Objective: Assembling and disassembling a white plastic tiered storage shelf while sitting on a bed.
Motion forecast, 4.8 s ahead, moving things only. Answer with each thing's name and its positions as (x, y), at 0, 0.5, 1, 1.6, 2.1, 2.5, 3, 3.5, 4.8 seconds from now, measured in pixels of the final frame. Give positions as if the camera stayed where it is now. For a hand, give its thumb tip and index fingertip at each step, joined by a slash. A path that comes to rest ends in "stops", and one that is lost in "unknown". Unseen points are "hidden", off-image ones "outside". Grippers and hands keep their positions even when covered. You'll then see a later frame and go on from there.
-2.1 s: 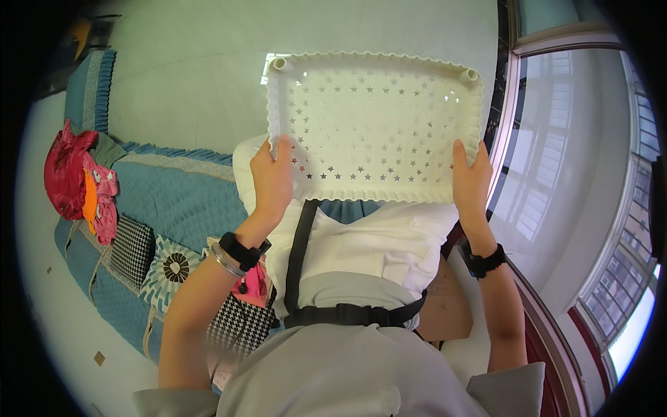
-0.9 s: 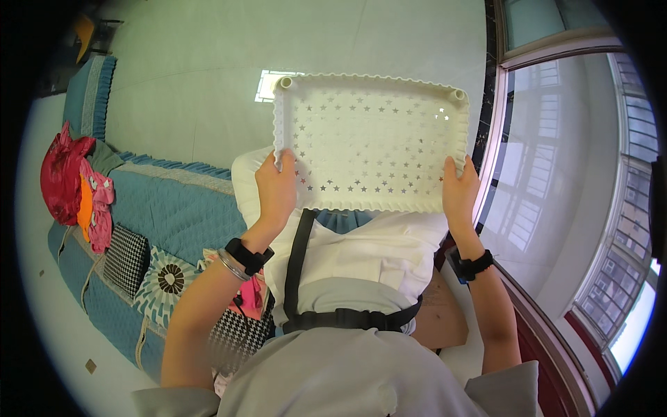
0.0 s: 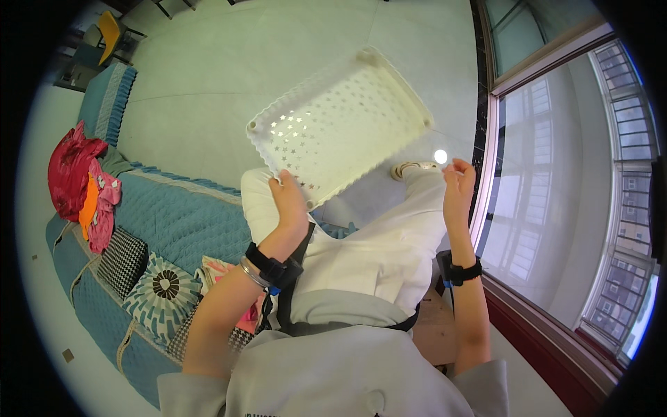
white plastic tiered storage shelf: (340, 127) (317, 98) (341, 102) (371, 117) (380, 125) (379, 126) (375, 116) (376, 114) (372, 118)
left hand: (291, 168)/(294, 171) (275, 108)/(258, 96) (277, 124)/(274, 125) (353, 172)/(337, 166) (298, 94)/(301, 94) (306, 123)/(303, 118) (301, 105)/(307, 127) (313, 109)/(308, 128) (308, 121)/(307, 135)
right hand: (451, 166)/(457, 160) (400, 181)/(402, 194) (386, 196)/(385, 196) (418, 173)/(420, 170) (449, 173)/(444, 167) (450, 161)/(449, 152) (443, 129)/(441, 134) (439, 122)/(443, 133) (440, 126)/(444, 129)

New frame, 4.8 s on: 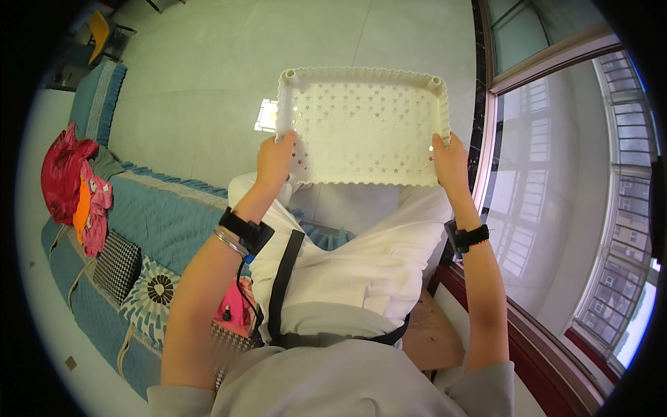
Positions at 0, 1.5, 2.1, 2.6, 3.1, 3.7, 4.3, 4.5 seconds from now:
white plastic tiered storage shelf: (363, 127) (373, 158) (386, 155) (393, 154) (392, 154) (403, 166) (380, 162) (361, 180)
white curved plastic handle: hidden hidden (193, 287) (193, 287) (193, 287) (202, 285) (183, 260) (183, 229)
white curved plastic handle: hidden hidden hidden hidden hidden hidden (180, 271) (170, 233)
left hand: (294, 132)/(293, 146) (300, 182)/(297, 180) (217, 291)/(211, 287) (249, 312)/(238, 308) (228, 304)/(219, 303) (219, 298)/(213, 299) (191, 283)/(187, 281) (189, 259)/(183, 254)
right hand: (436, 135)/(440, 137) (439, 172)/(445, 168) (449, 175)/(450, 168) (454, 174)/(455, 167) (457, 174)/(455, 168) (464, 183)/(468, 175) (441, 180)/(443, 173) (423, 181)/(425, 171)

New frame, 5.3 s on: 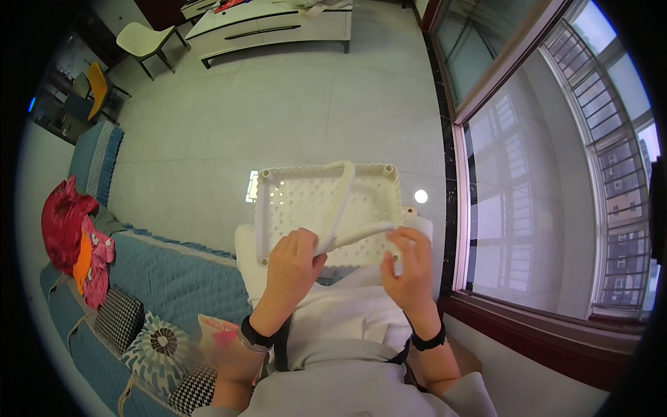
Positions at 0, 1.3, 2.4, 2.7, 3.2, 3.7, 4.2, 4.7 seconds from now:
white plastic tiered storage shelf: (327, 214) (327, 214) (327, 214) (327, 214) (327, 214) (327, 214) (337, 195) (340, 193)
white curved plastic handle: (356, 232) (391, 235) (354, 271) (398, 228) (434, 194) (425, 202) (447, 174) (434, 162)
white curved plastic handle: (339, 203) (336, 247) (286, 211) (370, 248) (265, 202) (291, 205) (295, 178) (313, 173)
left hand: (317, 252)/(312, 241) (321, 265)/(308, 266) (294, 291)/(279, 282) (344, 300)/(341, 287) (254, 231)/(255, 227) (272, 233)/(277, 232) (286, 209)/(289, 213) (294, 202)/(294, 201)
right hand: (398, 247)/(401, 232) (377, 251)/(375, 244) (389, 272)/(391, 254) (372, 260)/(372, 235) (425, 218)/(428, 213) (412, 212)/(410, 206) (432, 181)/(427, 179) (436, 173)/(430, 178)

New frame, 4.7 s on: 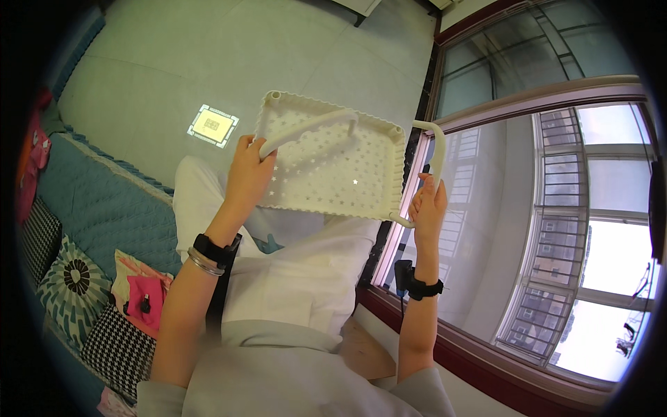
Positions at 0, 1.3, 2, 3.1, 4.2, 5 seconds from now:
white curved plastic handle: (437, 167) (405, 170) (411, 190) (414, 193) (415, 173) (414, 176)
white curved plastic handle: (304, 126) (305, 132) (310, 138) (310, 139) (310, 130) (316, 131)
right hand: (431, 176)/(419, 178) (395, 166)/(397, 171) (408, 132)/(408, 130) (415, 136)/(416, 140) (409, 112)/(400, 125) (409, 171)/(397, 171)

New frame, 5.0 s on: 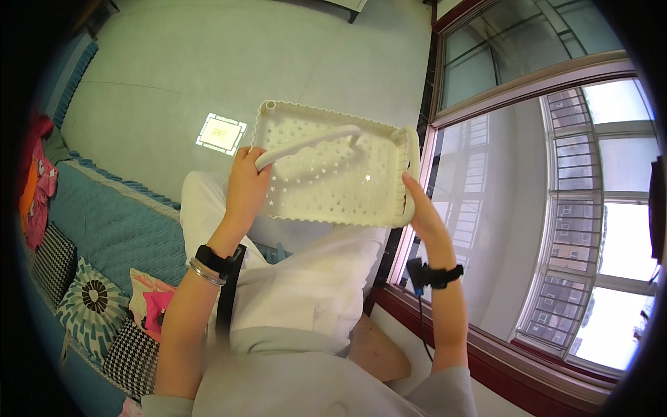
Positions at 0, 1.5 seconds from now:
right hand: (407, 171)/(397, 171) (395, 143)/(388, 143)

